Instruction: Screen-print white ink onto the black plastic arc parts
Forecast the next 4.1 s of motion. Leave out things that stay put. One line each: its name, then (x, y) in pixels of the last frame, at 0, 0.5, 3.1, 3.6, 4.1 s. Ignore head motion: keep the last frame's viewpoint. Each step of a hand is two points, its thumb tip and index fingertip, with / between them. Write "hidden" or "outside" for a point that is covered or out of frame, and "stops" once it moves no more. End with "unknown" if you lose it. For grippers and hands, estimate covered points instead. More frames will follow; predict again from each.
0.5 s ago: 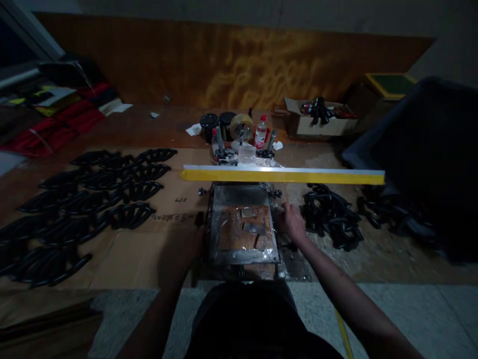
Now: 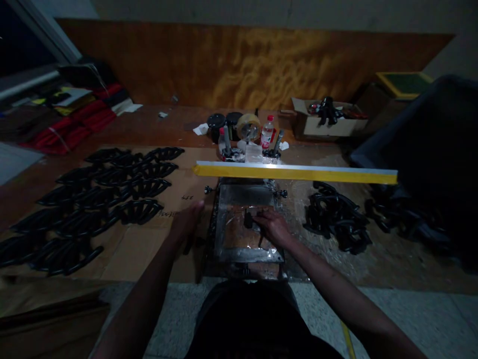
aluminium screen-printing frame: (282, 170) (264, 221) (286, 175) (278, 198) (260, 222)
small ink squeegee: (254, 154) (254, 154) (254, 154) (254, 154) (252, 199)
black plastic arc part: (255, 222) hidden (179, 241) (172, 240) (172, 240)
black plastic arc part: hidden hidden (305, 203) (258, 229) hidden
right hand: (263, 223)/(254, 218) (294, 193)/(290, 187) (307, 212)/(299, 204) (261, 223)/(255, 216) (257, 206)/(253, 202)

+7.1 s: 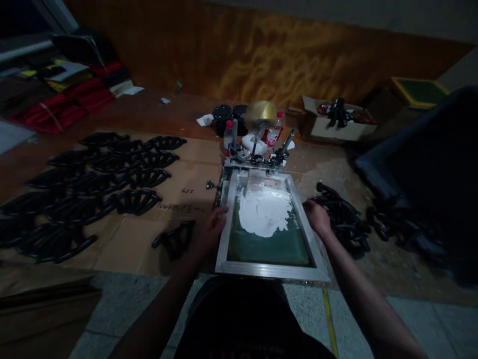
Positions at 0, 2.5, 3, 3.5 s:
aluminium screen-printing frame: (267, 221) (294, 175) (298, 172) (269, 219)
black plastic arc part: hidden (308, 216) (254, 217) hidden
left hand: (225, 216)/(227, 210) (161, 258)/(161, 249) (211, 169)/(220, 171) (224, 211)/(229, 208)
right hand: (299, 204)/(298, 201) (311, 218)/(306, 217) (254, 215)/(260, 217) (294, 200)/(296, 197)

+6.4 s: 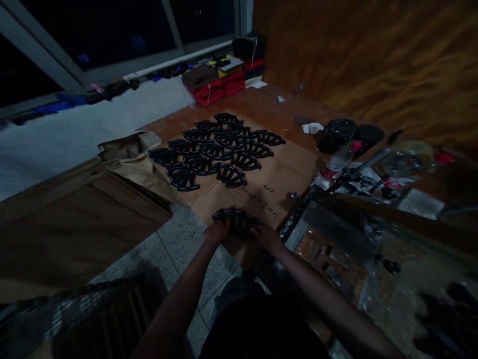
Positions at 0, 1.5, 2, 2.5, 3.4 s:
aluminium screen-printing frame: (418, 224) (418, 224) (418, 224) (418, 224) (360, 288)
black plastic arc part: hidden hidden outside (410, 306) hidden
right hand: (251, 230)/(251, 231) outside outside (401, 317)/(404, 294) (388, 261)/(399, 242)

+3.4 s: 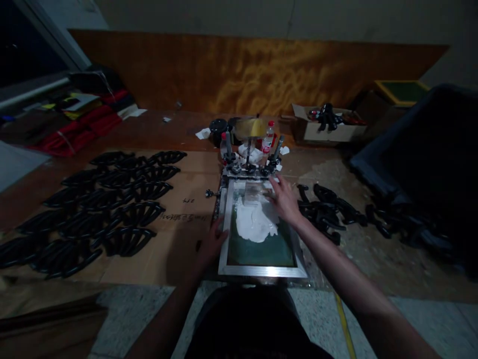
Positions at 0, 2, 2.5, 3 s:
aluminium screen-printing frame: (258, 225) (277, 177) (277, 177) (262, 222)
black plastic arc part: hidden (296, 210) (265, 220) hidden
right hand: (273, 197)/(271, 181) (292, 218)/(285, 218) (273, 220)/(265, 213) (285, 205)/(285, 198)

